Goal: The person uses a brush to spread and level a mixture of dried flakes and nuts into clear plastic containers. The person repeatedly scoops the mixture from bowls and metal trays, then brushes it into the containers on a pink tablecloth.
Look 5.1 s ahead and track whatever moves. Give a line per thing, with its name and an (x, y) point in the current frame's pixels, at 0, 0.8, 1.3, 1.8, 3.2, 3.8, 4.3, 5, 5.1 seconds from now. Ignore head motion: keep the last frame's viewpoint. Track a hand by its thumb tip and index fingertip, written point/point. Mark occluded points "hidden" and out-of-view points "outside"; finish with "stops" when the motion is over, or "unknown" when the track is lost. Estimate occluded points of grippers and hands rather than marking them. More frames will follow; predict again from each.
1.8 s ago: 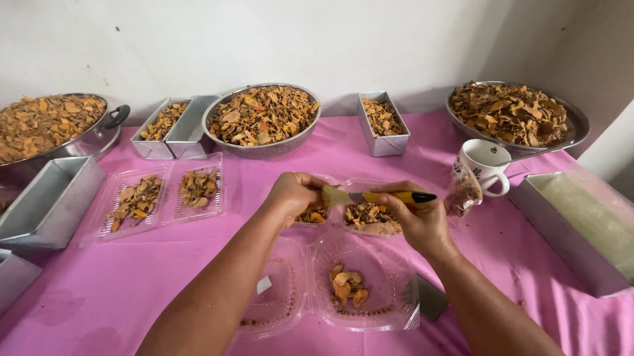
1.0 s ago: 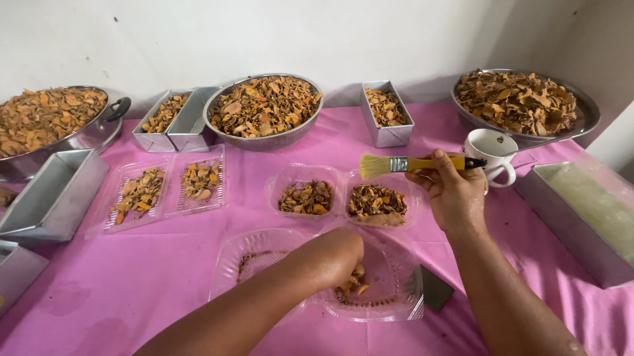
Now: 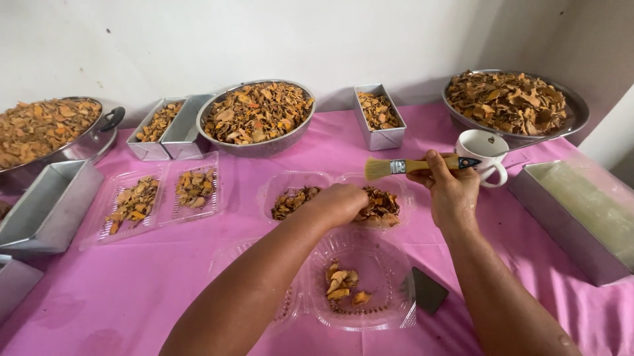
yellow-handled paintbrush: (420, 165) (425, 168) (417, 168) (419, 173) (418, 165) (419, 169) (409, 178) stops
dried orange-brown slice: hidden (355, 181) (353, 175) (349, 171) (349, 175) (340, 194) (333, 262) hidden hidden
left hand: (357, 206)/(359, 214) (351, 188)/(349, 181) (351, 181)/(349, 177) (348, 179)/(345, 176) (340, 182)/(347, 172) (329, 198)/(340, 196) (343, 259)/(349, 262) (305, 226)/(296, 206) (297, 223)/(294, 200)
right hand: (432, 152)/(431, 159) (435, 153)/(432, 161) (433, 154)/(432, 162) (432, 157)/(433, 163) (436, 156)/(437, 161) (434, 155)/(433, 159) (418, 163)/(418, 167) stops

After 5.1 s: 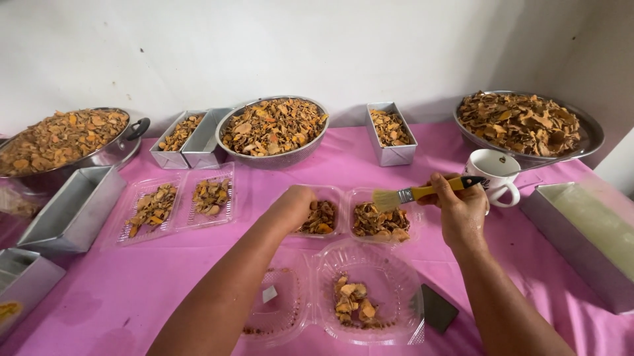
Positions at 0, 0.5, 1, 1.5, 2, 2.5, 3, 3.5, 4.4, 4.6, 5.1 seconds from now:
left hand: (313, 230)/(309, 208) (307, 208)/(311, 206) (333, 222)/(333, 213) (321, 206)/(321, 203) (324, 197)/(323, 196) (317, 199)/(317, 196) (305, 178)/(303, 180) (304, 228)/(312, 214) (300, 180)/(300, 177) (298, 181)/(303, 183) (311, 221)/(318, 211)
right hand: (436, 176)/(433, 183) (430, 177)/(428, 184) (428, 178)/(427, 186) (428, 180)/(428, 185) (427, 181)/(426, 185) (427, 180)/(427, 185) (432, 182)/(431, 186) (426, 184)/(427, 189) (421, 184)/(421, 192) stops

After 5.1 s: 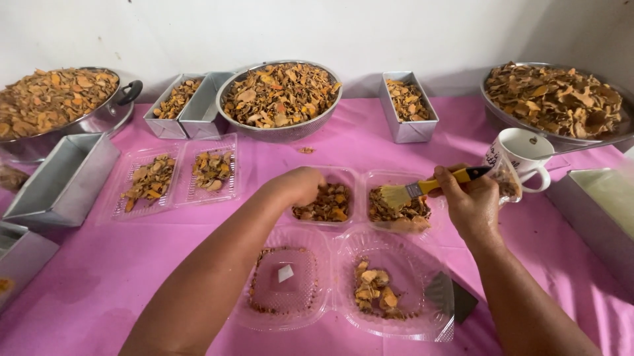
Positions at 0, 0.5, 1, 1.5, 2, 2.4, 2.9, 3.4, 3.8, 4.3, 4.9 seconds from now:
yellow-handled paintbrush: (435, 184) (434, 185) (413, 172) (377, 167) (366, 170) (366, 168) (370, 177) (368, 161) (372, 158) (363, 173) (422, 166)
dried orange-brown slice: hidden hidden hidden hidden (314, 181) (316, 179) (319, 180) (322, 182) (316, 176) (311, 163) hidden
left hand: (314, 203)/(321, 191) (322, 221)/(333, 209) (317, 194)/(323, 173) (317, 193)/(315, 172) (320, 186)/(306, 166) (316, 181)/(304, 165) (317, 186)/(307, 159) (316, 190)/(312, 157) (314, 182)/(301, 156) (308, 167)/(295, 153) (351, 225)/(360, 194)
right hand: (436, 169)/(436, 176) (437, 170)/(440, 175) (420, 162)/(420, 167) (381, 158)/(384, 159) (377, 157)/(380, 164) (375, 151)/(377, 161) (369, 162)/(376, 168) (373, 151)/(378, 154) (381, 145)/(384, 153) (371, 156)/(376, 165) (432, 152)/(437, 157)

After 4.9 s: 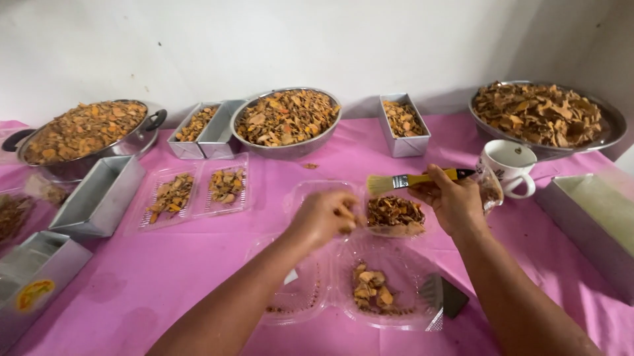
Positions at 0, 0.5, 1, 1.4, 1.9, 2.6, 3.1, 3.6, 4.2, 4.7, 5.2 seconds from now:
yellow-handled paintbrush: (420, 179) (414, 186) (395, 203) (404, 198) (402, 202) (392, 191) (398, 193) (387, 191) (376, 202) (378, 194) (379, 188)
left hand: (354, 233)/(362, 205) (389, 265)/(388, 291) (350, 314)/(350, 316) (315, 229)/(329, 230) (325, 228)/(329, 224) (320, 216)/(322, 209) (322, 212)/(321, 207) (329, 207)/(329, 193) (326, 203)/(318, 184) (324, 203)/(316, 181) (322, 201)/(311, 181)
right hand: (428, 166)/(433, 171) (420, 175)/(417, 182) (392, 198)/(391, 199) (401, 193)/(403, 193) (396, 199)/(398, 196) (393, 181)/(395, 182) (393, 182)/(397, 187) (384, 188)/(384, 183) (375, 203)/(377, 197) (382, 194)/(381, 189) (371, 190)/(374, 181)

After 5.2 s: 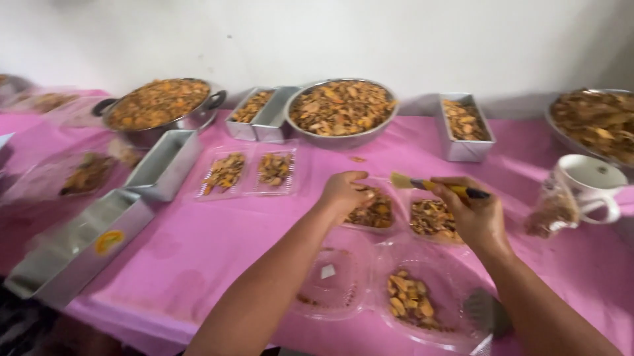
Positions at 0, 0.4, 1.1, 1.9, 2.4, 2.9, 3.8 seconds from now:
yellow-handled paintbrush: (439, 187) (434, 198) (455, 190) (440, 203) (470, 196) (470, 192) (495, 277)
large clear clamshell container: (373, 284) (373, 284) (373, 284) (373, 284) (383, 298) (336, 287) (276, 233)
small clear clamshell container filled with dried flakes: (402, 211) (402, 211) (402, 211) (402, 211) (402, 211) (402, 211) (443, 245)
left hand: (372, 194)/(362, 173) (370, 195)/(361, 172) (409, 277)/(436, 255) outside/(420, 341) outside/(405, 327) (310, 337)/(342, 308) (252, 261)/(281, 243)
right hand: (430, 189)/(434, 179) (438, 187)/(439, 187) (461, 179)/(462, 184) (438, 203)/(437, 198) (470, 192)/(467, 189) (469, 191)/(468, 186) (481, 280)/(432, 250)

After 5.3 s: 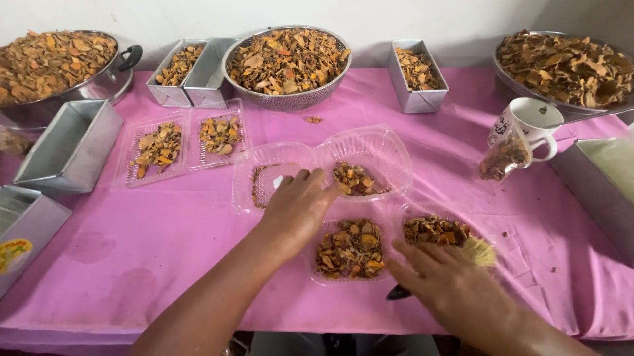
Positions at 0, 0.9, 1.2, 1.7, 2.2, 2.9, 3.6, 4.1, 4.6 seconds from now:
yellow-handled paintbrush: (443, 273) (425, 185) (416, 180) (432, 192) (431, 188) (428, 188) (433, 168) (423, 198) (454, 161)
dried orange-brown slice: hidden hidden hidden hidden (346, 206) (350, 202) (350, 177) (348, 176) (341, 170)
left hand: (311, 212)/(334, 193) (368, 245)/(367, 265) (356, 250)/(367, 253) (357, 245)/(356, 245) (352, 231)/(353, 221) (349, 213)/(354, 200) (346, 181)/(351, 161) (348, 183)/(354, 157) (342, 173)/(343, 154)
right hand: (424, 289)/(386, 261) (422, 196)/(417, 176) (411, 187)/(407, 171) (436, 190)/(427, 182) (445, 178)/(434, 181) (435, 187)/(426, 181) (446, 157)/(440, 162) (427, 191)/(419, 191) (460, 148)/(454, 157)

